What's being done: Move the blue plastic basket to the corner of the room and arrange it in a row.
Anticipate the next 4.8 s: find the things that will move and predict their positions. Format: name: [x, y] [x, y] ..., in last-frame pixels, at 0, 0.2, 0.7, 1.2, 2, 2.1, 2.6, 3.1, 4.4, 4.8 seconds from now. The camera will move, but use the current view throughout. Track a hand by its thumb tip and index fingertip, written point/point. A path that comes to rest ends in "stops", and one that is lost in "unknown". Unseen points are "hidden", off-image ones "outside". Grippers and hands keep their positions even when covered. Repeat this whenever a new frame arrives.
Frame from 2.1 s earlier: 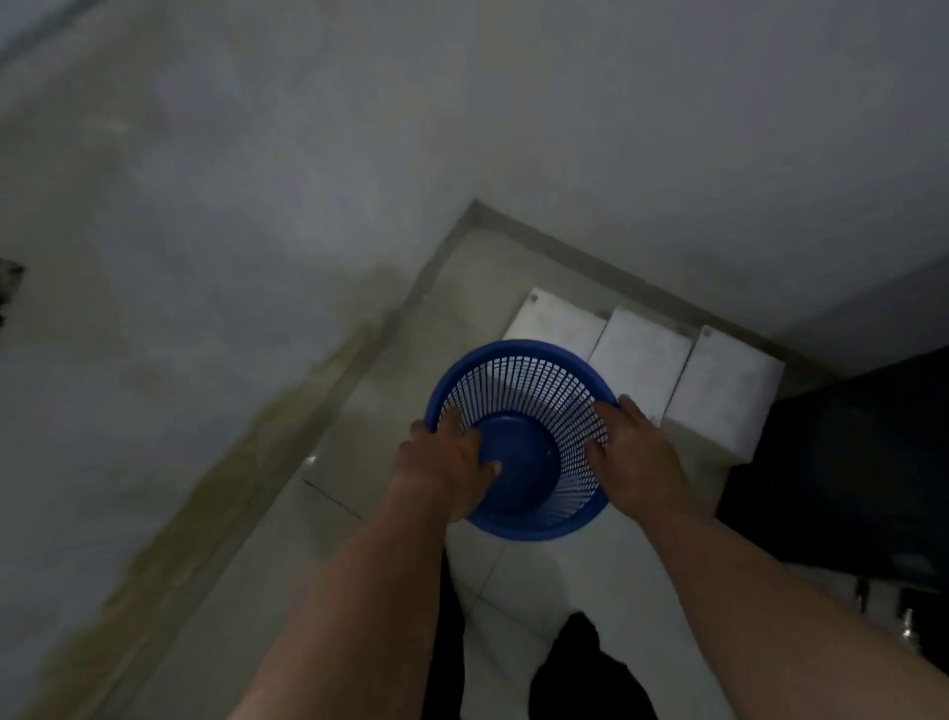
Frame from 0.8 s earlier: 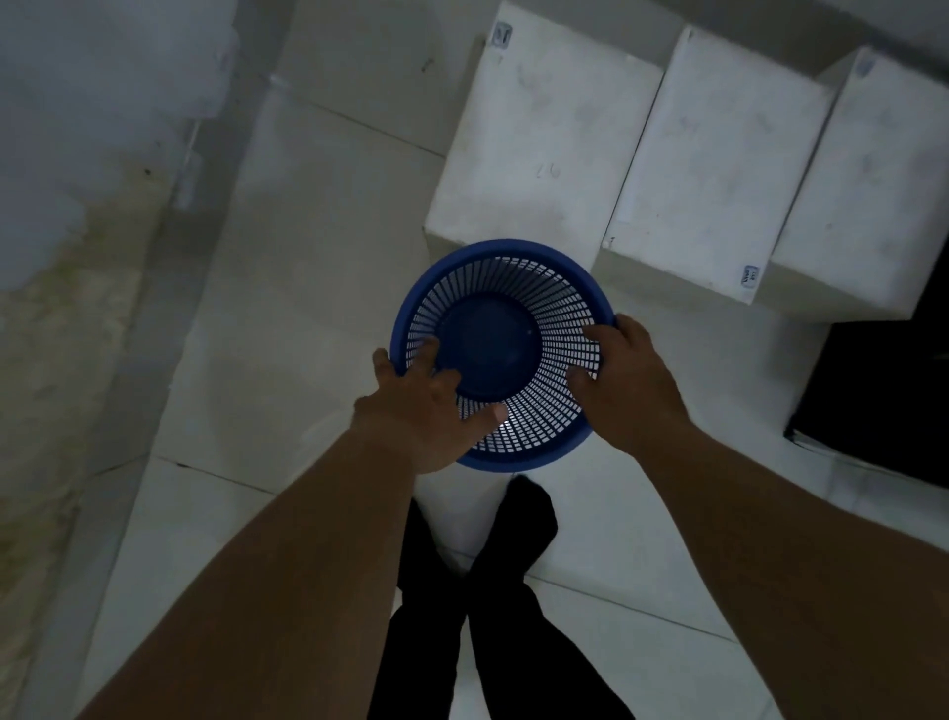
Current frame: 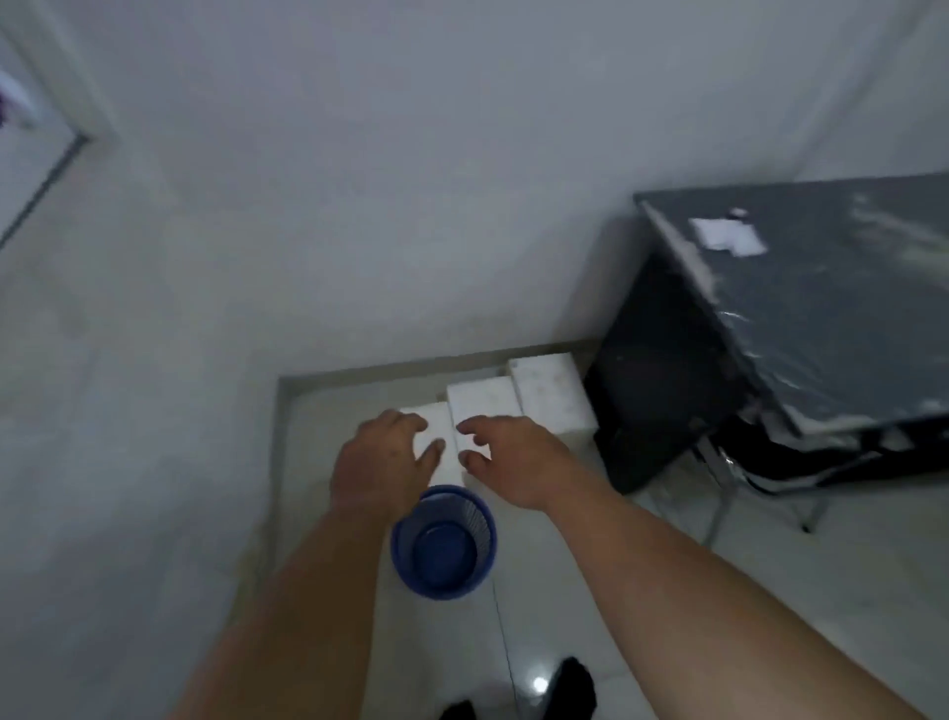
left hand: [442, 438]/[425, 427] [588, 438]/[570, 424] outside unknown
right hand: [462, 449]/[458, 422] [624, 466]/[616, 433] outside unknown

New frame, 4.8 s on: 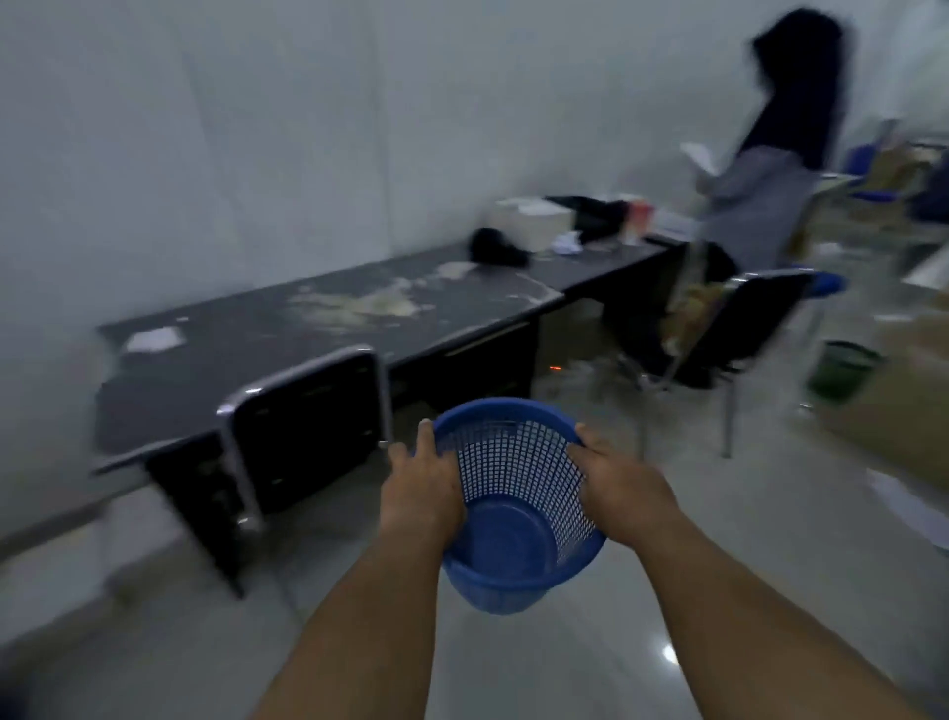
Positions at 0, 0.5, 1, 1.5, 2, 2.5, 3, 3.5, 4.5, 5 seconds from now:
blue plastic basket: [512, 502] outside outside outside outside outside outside outside outside hidden
left hand: [451, 488]/[450, 455] outside outside outside outside outside outside outside outside outside
right hand: [585, 481]/[564, 439] [78, 508]/[42, 490] outside outside outside outside outside outside outside outside

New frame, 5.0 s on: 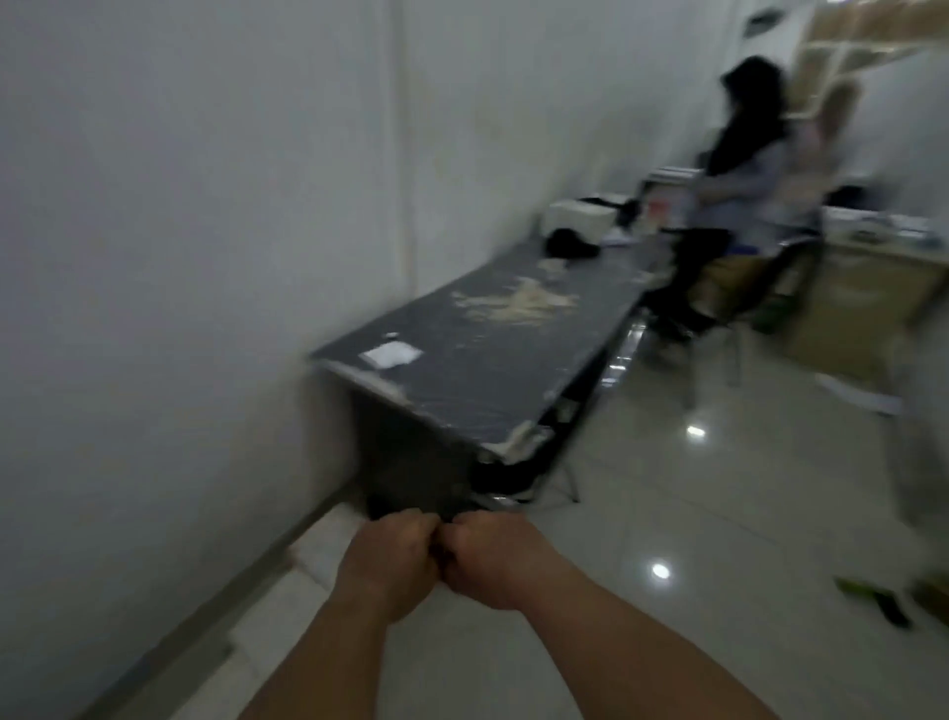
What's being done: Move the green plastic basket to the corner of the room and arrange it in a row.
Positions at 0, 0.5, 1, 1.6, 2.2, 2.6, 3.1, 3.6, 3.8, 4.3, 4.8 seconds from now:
green plastic basket: hidden outside outside outside outside outside outside outside outside outside [906, 438]
left hand: [447, 543]/[444, 535] outside outside outside outside outside outside outside outside outside outside/[931, 438]
right hand: [445, 551]/[439, 533] outside outside outside outside outside outside outside outside outside outside/[931, 388]

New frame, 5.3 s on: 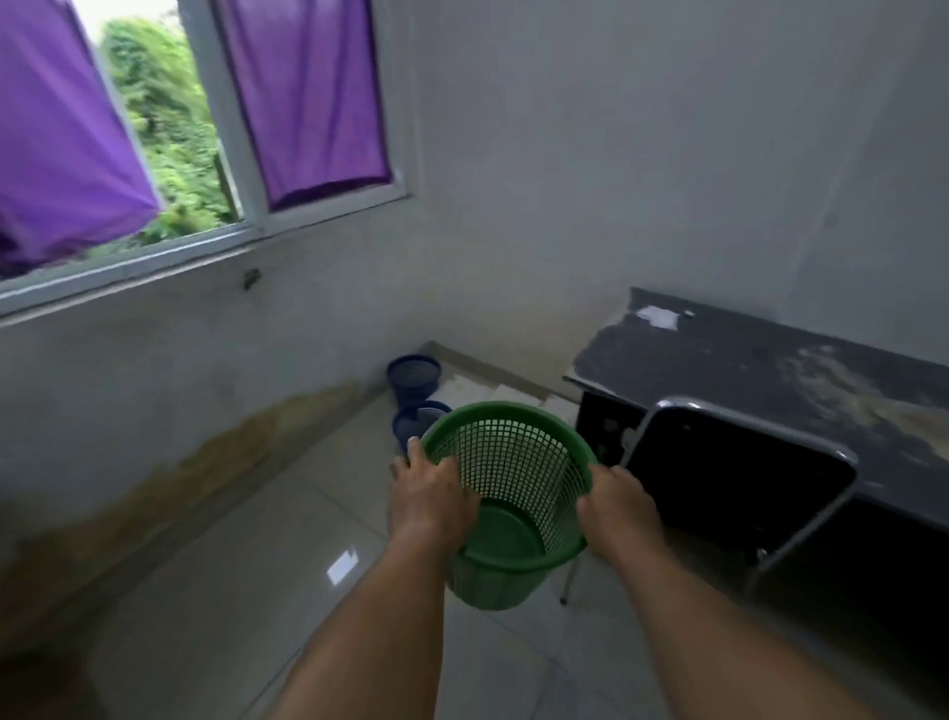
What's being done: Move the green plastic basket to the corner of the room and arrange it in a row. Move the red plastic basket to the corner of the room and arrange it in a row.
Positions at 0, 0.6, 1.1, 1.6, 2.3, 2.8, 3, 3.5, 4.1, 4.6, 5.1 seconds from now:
green plastic basket: [506, 500] [351, 364] [342, 317] [349, 323] [366, 392] [370, 403] [371, 400] [345, 318] hidden hidden hidden
left hand: [472, 487]/[457, 477] [324, 357]/[314, 353] [321, 309]/[315, 309] [332, 306]/[332, 317] [356, 385]/[354, 387] [357, 399]/[356, 398] [357, 397]/[357, 396] [359, 306]/[362, 308] [402, 304]/[403, 309] [385, 600]/[406, 623] outside
right hand: [590, 491]/[586, 479] [404, 351]/[406, 348] [381, 309]/[380, 309] [379, 320]/[381, 323] [379, 388]/[390, 389] [380, 400]/[396, 399] [379, 399]/[396, 398] [362, 306]/[366, 310] [395, 303]/[405, 311] [362, 614]/[388, 647] outside

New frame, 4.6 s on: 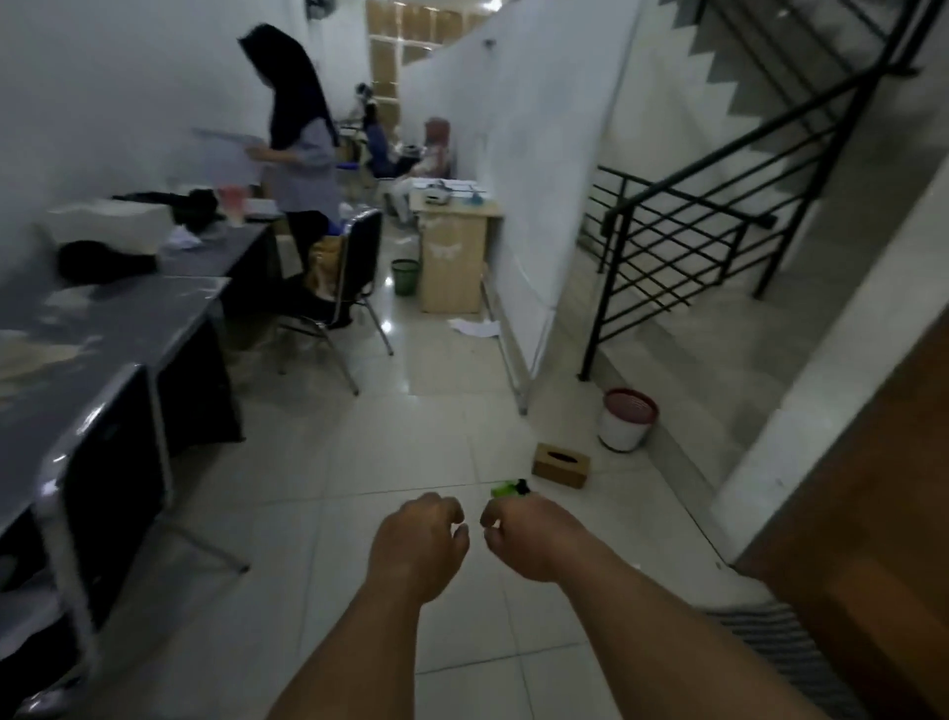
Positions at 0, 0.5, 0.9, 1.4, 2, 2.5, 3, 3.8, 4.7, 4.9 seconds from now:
red plastic basket: [626, 419] [626, 419] [626, 419] [626, 419] [626, 419] [626, 419] [627, 416] [632, 304] [495, 358] [474, 396]
left hand: [468, 516]/[464, 506] [555, 391]/[552, 389] [613, 361]/[607, 364] [645, 323]/[642, 323] [642, 326]/[634, 329] [631, 394]/[623, 381] [622, 416]/[615, 406] [634, 297]/[619, 283] [510, 350]/[487, 355] [490, 386]/[468, 398]
right hand: [485, 527]/[480, 515] [574, 401]/[573, 402] [647, 374]/[647, 378] [673, 329]/[672, 334] [670, 330]/[665, 334] [660, 391]/[653, 390] [648, 412]/[643, 408] [656, 301]/[646, 288] [499, 326]/[474, 321] [469, 359]/[442, 359]

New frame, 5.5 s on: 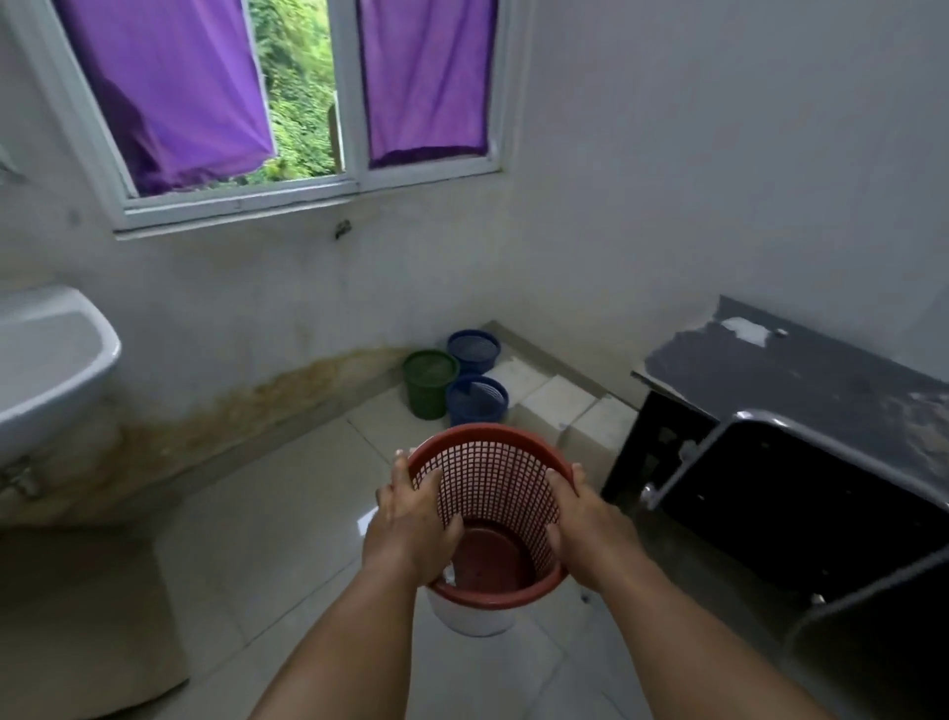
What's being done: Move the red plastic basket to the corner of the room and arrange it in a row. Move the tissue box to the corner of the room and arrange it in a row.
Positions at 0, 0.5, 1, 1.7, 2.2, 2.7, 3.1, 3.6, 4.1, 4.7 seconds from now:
red plastic basket: [488, 523] [402, 375] [384, 328] [402, 391] [417, 406] [416, 407] [416, 407] hidden hidden hidden
left hand: [465, 514]/[442, 462] [383, 363]/[372, 346] [370, 309]/[358, 312] [395, 377]/[395, 376] [407, 393]/[408, 395] [418, 373]/[423, 370] [431, 274]/[440, 271] [445, 171]/[454, 170] [459, 163]/[464, 166] [556, 250]/[555, 261]
right hand: [550, 521]/[554, 464] [435, 363]/[445, 346] [409, 315]/[421, 315] [419, 395]/[442, 400] [431, 412]/[451, 417] [427, 374]/[438, 379] [435, 277]/[445, 278] [446, 171]/[456, 172] [458, 158]/[470, 161] [547, 254]/[559, 267]

